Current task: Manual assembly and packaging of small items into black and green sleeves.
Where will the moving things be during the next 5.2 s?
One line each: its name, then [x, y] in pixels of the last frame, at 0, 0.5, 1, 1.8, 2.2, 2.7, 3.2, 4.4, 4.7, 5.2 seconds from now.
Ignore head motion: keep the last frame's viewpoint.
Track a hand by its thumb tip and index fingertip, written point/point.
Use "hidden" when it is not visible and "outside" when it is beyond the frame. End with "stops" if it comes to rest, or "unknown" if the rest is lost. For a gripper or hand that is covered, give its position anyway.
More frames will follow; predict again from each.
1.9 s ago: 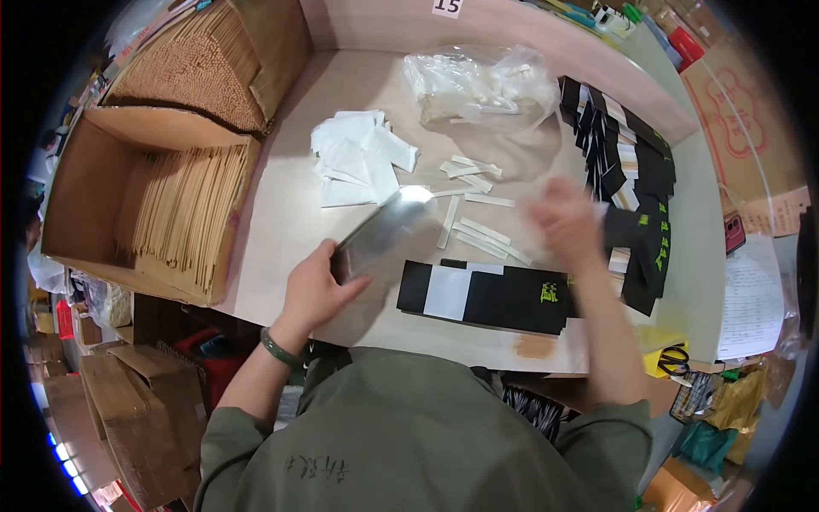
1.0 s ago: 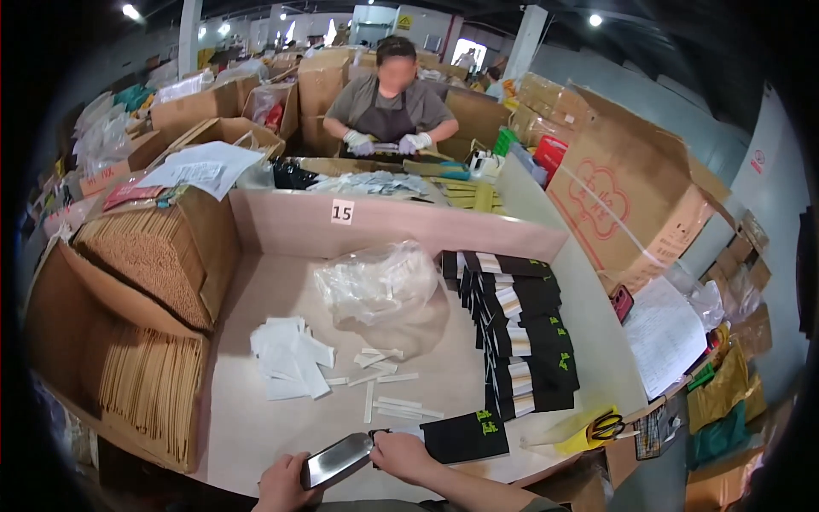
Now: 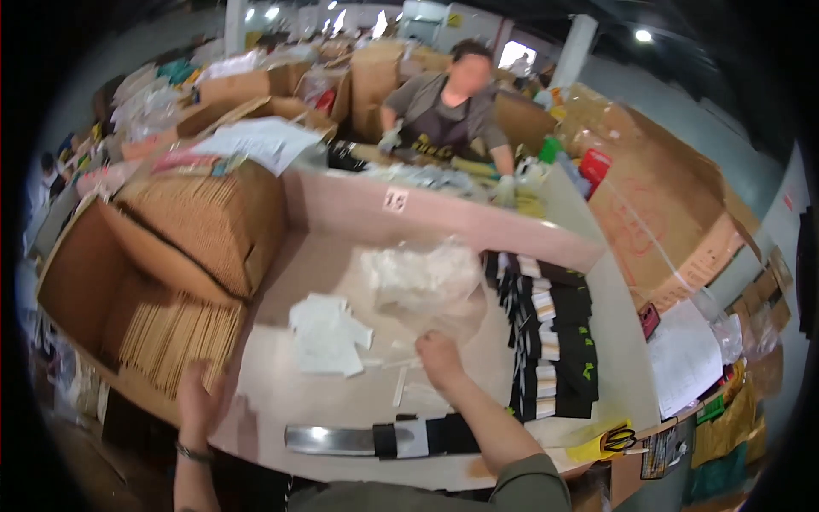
long metal scoop: [339, 440] [339, 440] [339, 440] [339, 440] [339, 440] [353, 415] [359, 426] [322, 434] stops
black and green sleeve: [442, 435] [442, 435] [442, 435] [448, 431] [453, 440] [540, 378] [540, 378] [540, 378] hidden hidden
black and green sleeve: hidden hidden hidden hidden hidden [452, 432] [465, 429] [433, 429] stops
pair of wooden chopsticks: hidden hidden [232, 388] [345, 441] hidden hidden hidden hidden hidden hidden
folded white napkin: hidden [350, 344] [340, 429] [357, 440] hidden hidden hidden hidden hidden hidden
folded white napkin: hidden hidden hidden hidden hidden hidden hidden [336, 380] [337, 434] [335, 443]
wrapped toothpick: [402, 360] [376, 395] [344, 436] hidden hidden hidden hidden hidden hidden hidden
left hand: [218, 383]/[210, 366] [195, 378]/[190, 372] [240, 413]/[240, 407] [315, 442]/[308, 440] [363, 440]/[358, 426] [360, 452]/[342, 439] [350, 449]/[336, 422] [194, 386]/[193, 383] [196, 367]/[197, 366] [246, 430]/[249, 424]
right hand: [422, 349]/[424, 348] [359, 364]/[364, 365] [362, 437]/[364, 435] [385, 457]/[391, 443] [373, 453]/[373, 433] [441, 426]/[443, 402] [396, 434]/[407, 432] [354, 388]/[353, 384] [361, 436]/[360, 433] [382, 452]/[385, 440]

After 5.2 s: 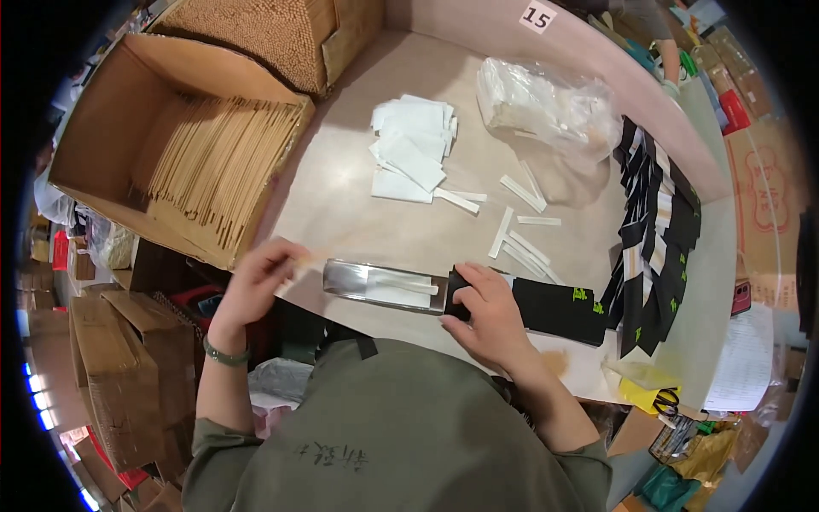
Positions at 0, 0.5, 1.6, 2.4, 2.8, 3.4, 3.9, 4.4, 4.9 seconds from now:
long metal scoop: [389, 285] [389, 285] [516, 329] [399, 293] [385, 280] [388, 277] [371, 266] stops
black and green sleeve: [530, 305] [514, 311] [553, 311] [626, 290] [623, 303] [647, 269] hidden hidden hidden
black and green sleeve: hidden hidden hidden [539, 316] [523, 315] [503, 314] stops
pair of wooden chopsticks: [335, 246] [411, 269] hidden hidden hidden hidden hidden hidden hidden
pair of wooden chopsticks: hidden hidden hidden hidden hidden hidden hidden [224, 144] [429, 227]
folded white napkin: hidden hidden hidden hidden hidden [416, 166] [414, 162] [383, 278] [401, 274]
wrapped toothpick: hidden hidden hidden hidden hidden [522, 180] [467, 217] [393, 268] hidden
left hand: [288, 261]/[295, 253] [398, 276]/[396, 263] [474, 353]/[466, 327] [461, 340]/[490, 274] [469, 330]/[492, 278] [380, 302]/[377, 251] [238, 202]/[233, 199] [219, 199]/[217, 187] [357, 257]/[365, 251]
right hand: [450, 313]/[460, 300] [437, 314]/[452, 297] [475, 322]/[482, 291] [565, 271]/[584, 257] [610, 331]/[618, 269] [527, 184]/[535, 186] [441, 182]/[449, 181] [408, 287]/[414, 282] [440, 325]/[459, 310]

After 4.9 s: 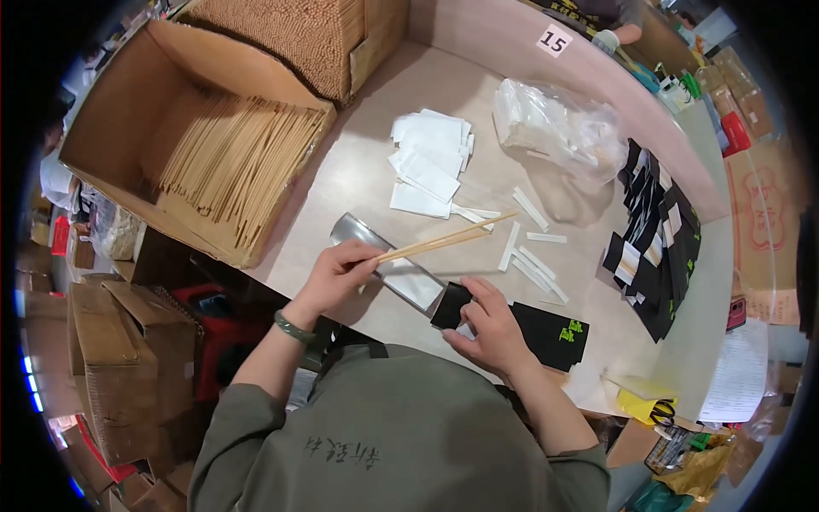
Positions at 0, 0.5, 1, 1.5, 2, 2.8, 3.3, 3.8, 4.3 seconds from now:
long metal scoop: [394, 266] [394, 266] [394, 266] [435, 312] [412, 296] [407, 303] [387, 292] stops
black and green sleeve: [512, 330] [518, 326] [525, 330] [633, 326] stops
black and green sleeve: hidden hidden hidden [512, 325] [533, 326] [526, 318] [638, 271] stops
pair of wooden chopsticks: [442, 239] [394, 283] hidden hidden hidden hidden hidden hidden hidden
folded white napkin: hidden hidden hidden hidden hidden hidden hidden [453, 188] [400, 295]
wrapped toothpick: hidden hidden hidden hidden hidden hidden [483, 259] [461, 180] [403, 292]
left hand: [370, 265]/[378, 260] [354, 269]/[353, 264] [440, 319]/[445, 277] [404, 352]/[415, 325] [398, 319]/[400, 281] [404, 325]/[412, 280] [305, 226]/[296, 199] [257, 200]/[257, 201] [276, 225]/[276, 215]
right hand: [448, 335]/[467, 320] [448, 335]/[467, 320] [455, 330]/[462, 310] [534, 314]/[542, 298] [457, 310]/[474, 320] [447, 305]/[455, 309] [493, 254]/[503, 251] [465, 198]/[471, 199] [417, 308]/[422, 301]

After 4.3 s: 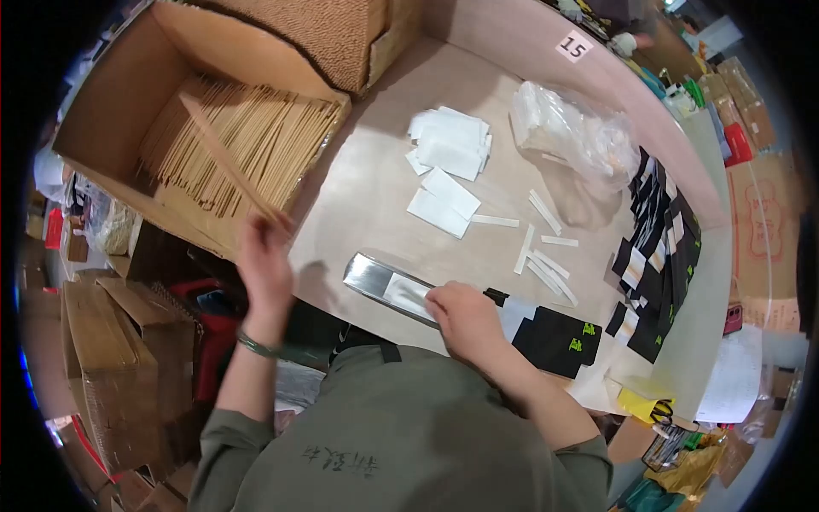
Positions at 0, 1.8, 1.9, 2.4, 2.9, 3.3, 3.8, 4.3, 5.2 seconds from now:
long metal scoop: [399, 291] [442, 288] [440, 292] [412, 292] [412, 292] [412, 292] [412, 292] [412, 292] [439, 291]
black and green sleeve: hidden [553, 329] [552, 328] [526, 321] [526, 321] [526, 321] [539, 327] [538, 339] [606, 365]
pair of wooden chopsticks: hidden hidden hidden hidden hidden [321, 210] [406, 288] hidden hidden
folded white napkin: [452, 192] [452, 192] [452, 192] [452, 192] [446, 190] [413, 298] [426, 304] hidden hidden
wrapped toothpick: [495, 220] [495, 220] [495, 220] [488, 224] [454, 256] [421, 286] hidden hidden hidden
left hand: [281, 223]/[282, 212] [420, 319]/[417, 283] [414, 321]/[415, 273] [308, 187]/[296, 159] [251, 190]/[248, 186] [310, 245]/[314, 238] [364, 283]/[359, 281] [454, 316]/[459, 275] [415, 316]/[417, 274]
right hand: [428, 308]/[434, 302] [478, 313]/[494, 311] [478, 309]/[490, 315] [498, 231]/[503, 227] [464, 195]/[472, 196] [443, 301]/[445, 297] [462, 331]/[475, 316] [463, 320]/[468, 298] [479, 303]/[489, 309]

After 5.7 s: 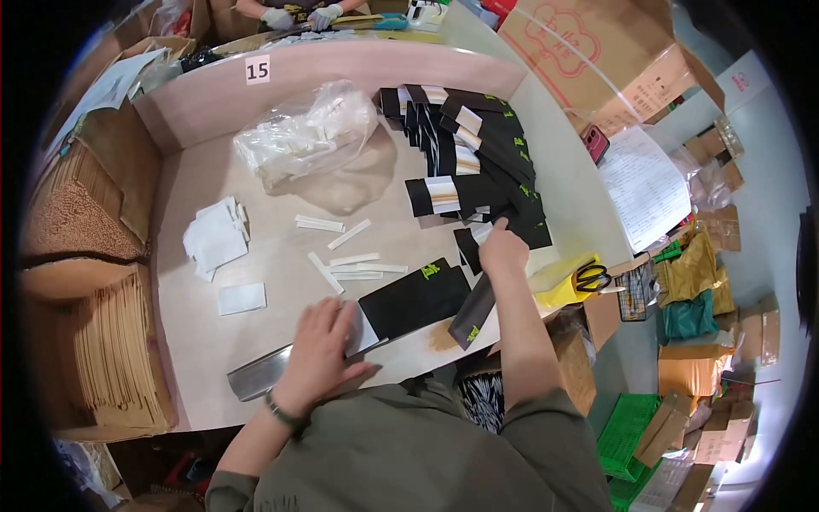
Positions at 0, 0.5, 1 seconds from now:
black and green sleeve: [477, 305] [490, 192] [490, 192]
black and green sleeve: [397, 308] [380, 324] [372, 328]
wrapped toothpick: [325, 273] [325, 273] [239, 292]
left hand: [363, 363]/[346, 301] [349, 367]/[332, 317] [146, 381]/[141, 377]
right hand: [482, 239]/[499, 234] [394, 231]/[398, 211] [267, 290]/[264, 288]

